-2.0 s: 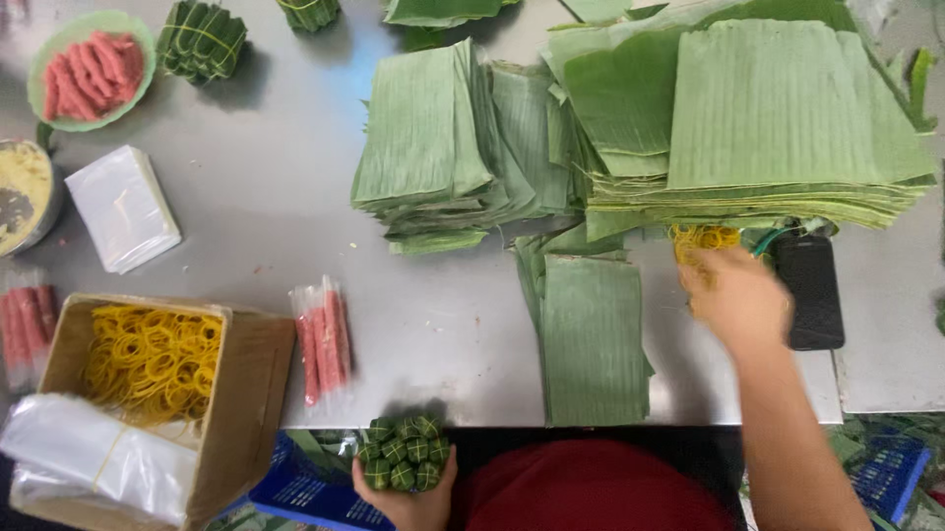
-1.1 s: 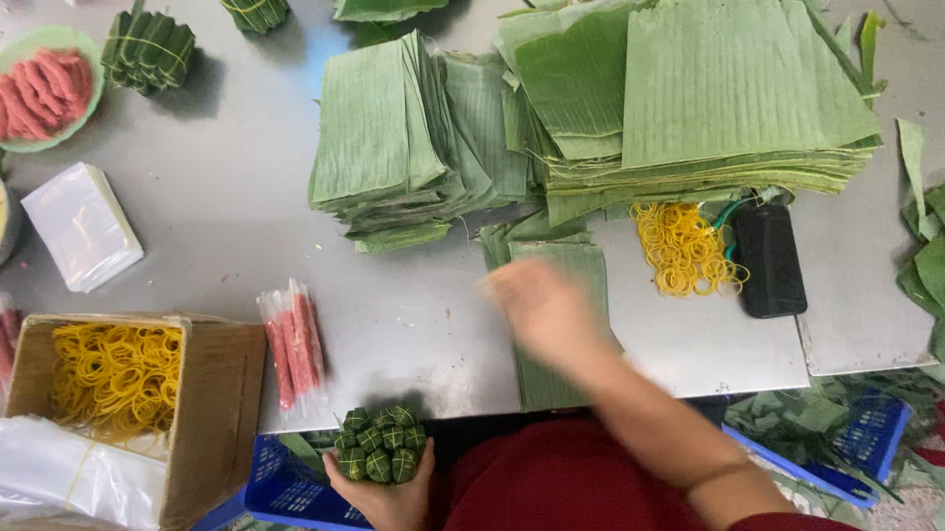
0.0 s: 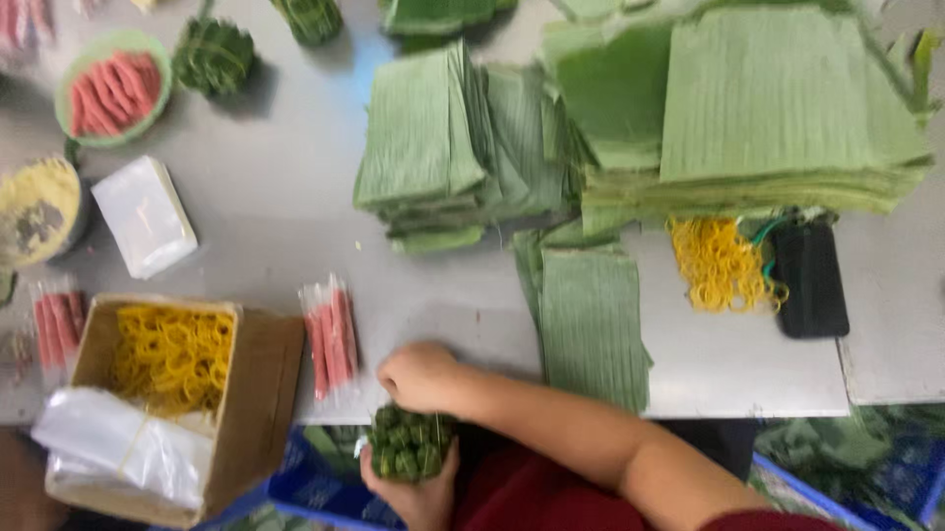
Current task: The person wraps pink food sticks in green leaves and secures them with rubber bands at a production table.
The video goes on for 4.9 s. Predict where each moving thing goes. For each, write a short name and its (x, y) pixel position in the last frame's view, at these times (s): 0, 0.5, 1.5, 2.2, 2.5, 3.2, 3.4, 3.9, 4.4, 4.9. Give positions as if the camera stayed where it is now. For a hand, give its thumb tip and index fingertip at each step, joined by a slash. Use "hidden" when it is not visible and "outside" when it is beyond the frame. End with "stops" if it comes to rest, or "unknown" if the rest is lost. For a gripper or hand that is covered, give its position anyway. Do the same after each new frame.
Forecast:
bundle of leaf-wrapped rolls: (409, 442) (408, 445) (339, 277) (284, 80) stops
yellow rubber band: (436, 431) (417, 426) hidden hidden hidden hidden hidden hidden hidden hidden
pale banana leaf sheet: (775, 94) (775, 94) (775, 94) (773, 93) (767, 100) (604, 225) (670, 181) (549, 219) (503, 237) (382, 270)
left hand: (454, 443)/(366, 448) (457, 442)/(369, 449) (387, 281)/(283, 303) (569, 353)/(570, 337) (570, 338)/(575, 318) (499, 332)/(509, 309) (396, 283)/(426, 266) (483, 306)/(494, 318) (536, 291)/(546, 278) (408, 260)/(430, 234)
right hand: (390, 393)/(388, 394) (441, 403)/(424, 407) (522, 361)/(504, 352) (689, 183)/(731, 140) (713, 185)/(726, 183) (692, 284)/(665, 259) (696, 298)/(672, 271) (634, 289)/(630, 283) (594, 318)/(595, 322) (696, 300)/(679, 290)

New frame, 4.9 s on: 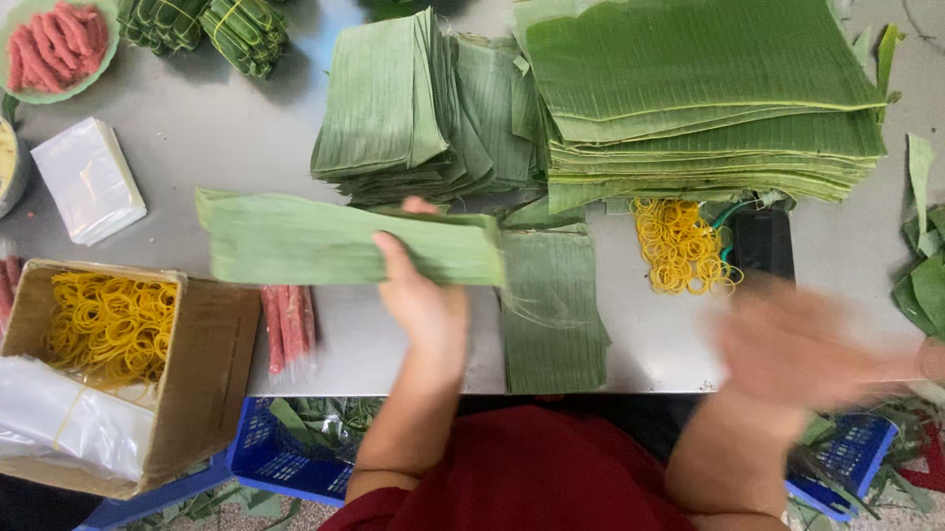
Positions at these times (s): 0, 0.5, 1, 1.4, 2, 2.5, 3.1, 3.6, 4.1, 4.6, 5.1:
pale banana leaf sheet: (351, 243) (376, 230) (675, 306) (562, 377) (562, 279) (543, 287) (549, 285) stops
bunch of plastic-wrapped pink sticks: (288, 322) (288, 322) (288, 322) (288, 322) (299, 283) (404, 272) (402, 261) stops
plastic-wrapped pink stick: hidden hidden hidden hidden hidden hidden hidden (561, 308) (541, 301) (537, 314) (523, 346)
left hand: (380, 235)/(404, 210) (413, 229)/(444, 212) (574, 325)/(584, 318) (565, 349)/(576, 347) (326, 298)/(274, 285) (424, 293)/(414, 249) (439, 275)/(436, 251) (541, 329)/(542, 304) (525, 303)/(517, 275) (326, 437)/(299, 405) (507, 396)/(494, 349)
right hand: (665, 289)/(650, 279) (703, 362)/(676, 348) (665, 336)/(629, 303) (561, 374)/(565, 339) (561, 339)/(543, 321) (544, 348)/(522, 329) (533, 357)/(526, 323) (560, 333)/(554, 314) (552, 333)/(556, 334) (551, 339)/(554, 334) (550, 367)/(540, 349)

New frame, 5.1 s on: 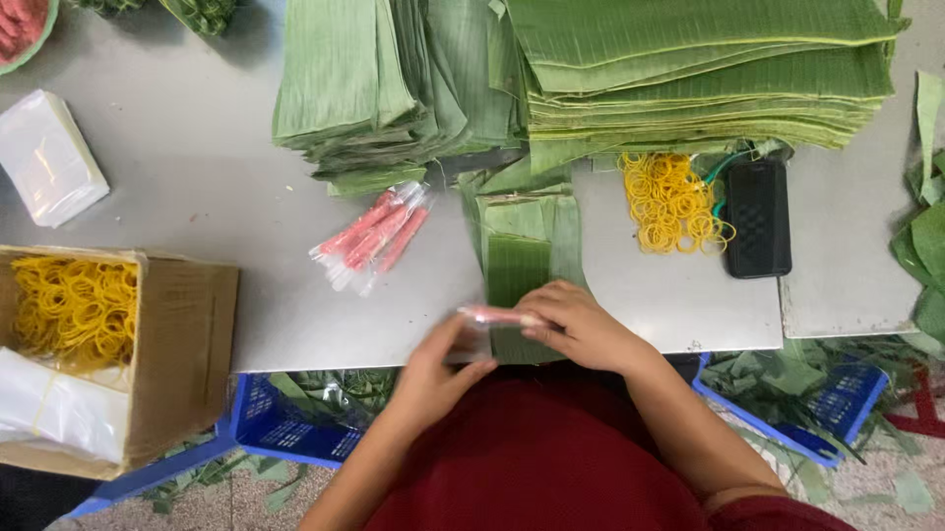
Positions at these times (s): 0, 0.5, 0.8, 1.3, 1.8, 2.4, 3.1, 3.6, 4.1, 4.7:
pale banana leaf sheet: (517, 263) (517, 263) (517, 263) (517, 263) (515, 256) (508, 265) (528, 283) (527, 288) hidden hidden
plastic-wrapped pink stick: (502, 316) (518, 291) (521, 297) (517, 298) hidden hidden hidden hidden hidden hidden
green leaf wrapper: (529, 339) (529, 339) (529, 339) (529, 339) (529, 339) (535, 304) (525, 289) (526, 282) (524, 250) (525, 223)
left hand: (487, 366)/(473, 319) (476, 283)/(488, 290) (484, 290)/(472, 303) (503, 331)/(503, 299) (513, 298)/(513, 278) (526, 369)/(529, 350) (523, 286)/(517, 277) (520, 296)/(518, 278) (519, 257)/(514, 243) (520, 237)/(518, 194)
right hand: (530, 336)/(521, 318) (556, 295)/(561, 312) (557, 298)/(568, 312) (536, 330)/(532, 297) (533, 295)/(533, 270) (533, 286)/(527, 265) (539, 317)/(536, 286) (536, 298)/(537, 275) (532, 265)/(532, 244) (540, 235)/(537, 203)

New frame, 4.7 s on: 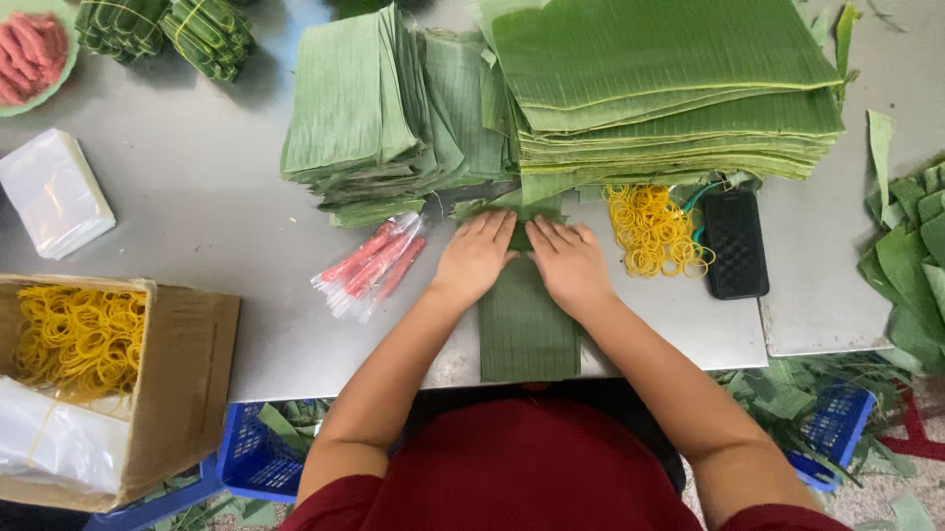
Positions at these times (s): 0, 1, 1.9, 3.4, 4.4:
green leaf wrapper: (521, 236) (542, 301) (554, 333) (554, 318) (540, 291)
yellow rubber band: hidden hidden hidden (675, 232) (553, 293)
left hand: (514, 255)/(511, 214) (546, 315)/(546, 248) (534, 331)/(557, 307) (565, 357)/(543, 272) (521, 326)/(545, 255)
right hand: (533, 252)/(530, 222) (534, 345)/(539, 276) (540, 339)/(536, 320) (663, 234)/(676, 228) (567, 299)/(567, 298)

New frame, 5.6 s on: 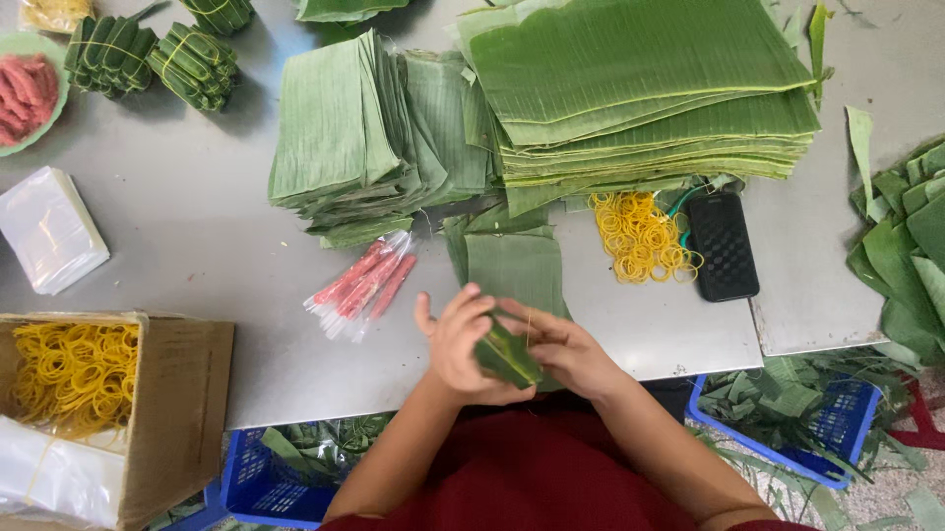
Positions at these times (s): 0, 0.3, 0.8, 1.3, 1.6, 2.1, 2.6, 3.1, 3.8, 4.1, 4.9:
bunch of plastic-wrapped pink sticks: (362, 282) (362, 282) (362, 282) (362, 282) (373, 274) (335, 288) (322, 302) (322, 302) (322, 302) (322, 302) (331, 285)
green leaf wrapper: (505, 354) (513, 327) (504, 368) (411, 316) stops
yellow rubber band: (517, 348) (518, 332) (509, 366) (448, 334) (416, 316) stops
large dark green banana leaf: (635, 56) (635, 56) (635, 56) (635, 56) (635, 56) (623, 60) (643, 65) (636, 99) (638, 88) stops
dark green banana leaf strip: hidden hidden hidden hidden hidden hidden hidden (509, 153) (521, 258) (508, 347) (533, 308)
left hand: (542, 391)/(481, 314) (544, 371)/(494, 282) (502, 435)/(528, 321) (420, 360)/(423, 306) (385, 300)/(353, 260) (366, 294)/(329, 261) (486, 199)/(502, 180) (510, 166)/(528, 163) (507, 300)/(528, 280) (490, 280)/(514, 285) (361, 298)/(346, 282)
right hand: (528, 345)/(506, 298) (544, 360)/(506, 337) (546, 332)/(516, 332) (573, 130)/(583, 104) (553, 164)/(579, 104) (532, 179)/(550, 117) (568, 144)/(574, 130) (606, 193)/(575, 150) (548, 224)/(526, 203) (526, 396)/(489, 349) (549, 344)/(530, 333)

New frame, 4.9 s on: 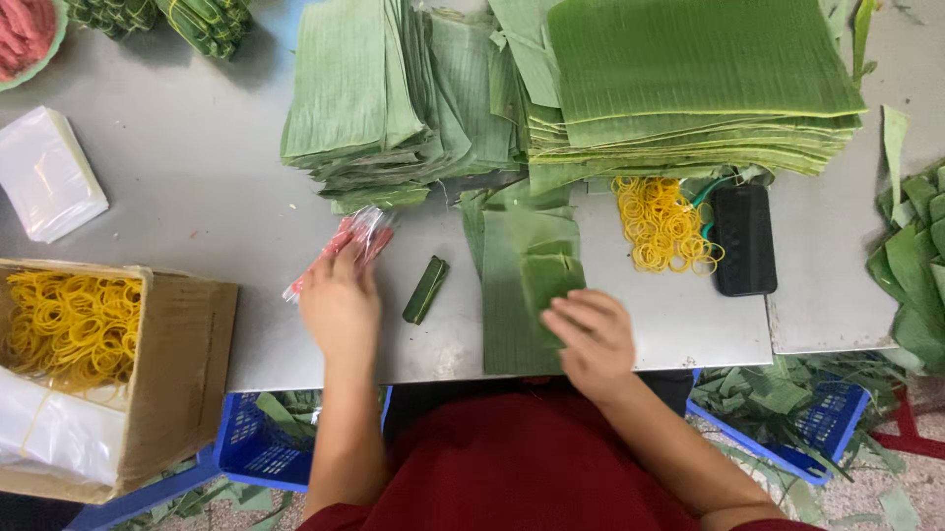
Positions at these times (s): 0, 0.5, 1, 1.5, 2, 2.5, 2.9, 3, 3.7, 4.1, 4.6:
dark green banana leaf strip: (552, 288) (525, 299) (522, 289) (522, 289) (525, 291) (523, 293) (511, 288) (509, 289) (527, 298) (529, 301) hidden
plastic-wrapped pink stick: hidden hidden (476, 299) (520, 321) (518, 317) hidden hidden hidden hidden hidden hidden
green leaf wrapper: (512, 295) (512, 295) (512, 295) (512, 295) (512, 295) (512, 295) (542, 259) (542, 259) (544, 260) (548, 258) (554, 273)
left hand: (371, 266)/(357, 249) (361, 254)/(346, 247) (479, 302)/(478, 296) (488, 318)/(481, 328) (509, 349)/(507, 315) (516, 328)/(513, 308) (517, 368)/(516, 349) (520, 383)/(519, 366) (514, 304)/(513, 297) (521, 317)/(520, 297) (517, 304)/(517, 287)
right hand: (565, 325)/(549, 312) (521, 351)/(504, 319) (528, 322)/(513, 294) (561, 320)/(557, 342) (541, 354)/(530, 321) (538, 330)/(536, 306) (536, 307)/(528, 282) (532, 308)/(525, 283) (535, 311)/(542, 298) (537, 324)/(533, 297) (542, 307)/(537, 279)

